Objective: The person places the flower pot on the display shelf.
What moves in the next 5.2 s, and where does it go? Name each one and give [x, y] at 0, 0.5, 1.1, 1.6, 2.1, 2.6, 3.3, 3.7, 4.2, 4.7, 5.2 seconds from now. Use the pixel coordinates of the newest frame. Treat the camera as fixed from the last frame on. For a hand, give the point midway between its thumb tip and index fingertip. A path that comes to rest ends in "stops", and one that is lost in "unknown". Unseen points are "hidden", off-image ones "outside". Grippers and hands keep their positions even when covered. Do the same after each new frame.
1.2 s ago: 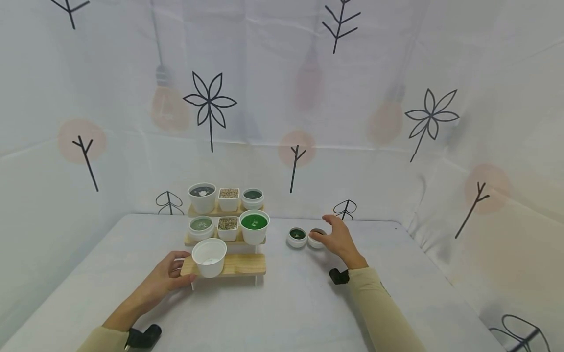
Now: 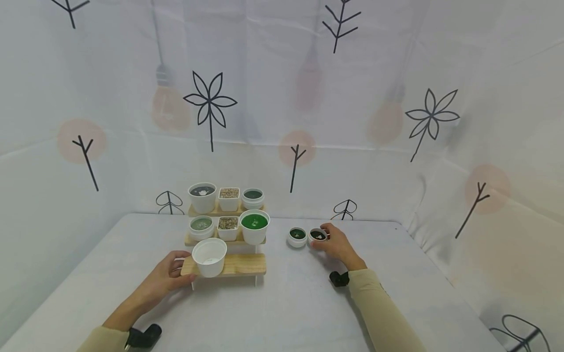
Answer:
small round white pot with black filling: [318, 238] [318, 238] [320, 235] [311, 225] [299, 224] [286, 229] [273, 241] [264, 249] [249, 258] [241, 260] [237, 259]
right hand: [325, 236] [324, 236] [325, 233] [317, 224] [305, 224] [292, 230] [277, 241] [268, 251] [254, 260] [247, 262] [247, 263]

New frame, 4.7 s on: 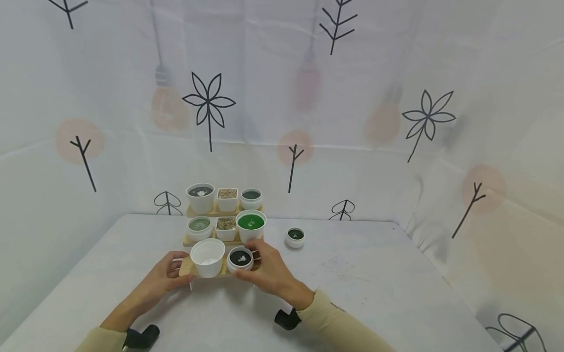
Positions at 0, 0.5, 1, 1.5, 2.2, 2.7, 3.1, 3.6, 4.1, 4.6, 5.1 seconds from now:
right hand: [245, 262] [245, 263] [248, 262] [258, 255] [282, 233] unknown

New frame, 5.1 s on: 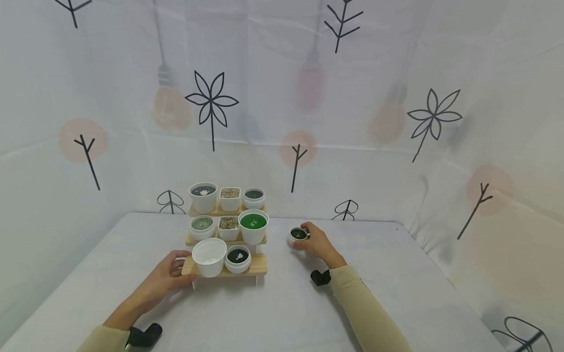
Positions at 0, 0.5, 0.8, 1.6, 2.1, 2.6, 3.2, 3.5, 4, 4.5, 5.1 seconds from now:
small round white pot with dark green filling: [299, 237] [299, 236] [299, 234] [291, 234] [285, 240] [277, 247] [268, 254] [265, 256] stops
right hand: [305, 236] [305, 236] [304, 233] [297, 234] [290, 241] [282, 248] [275, 255] [273, 257] stops

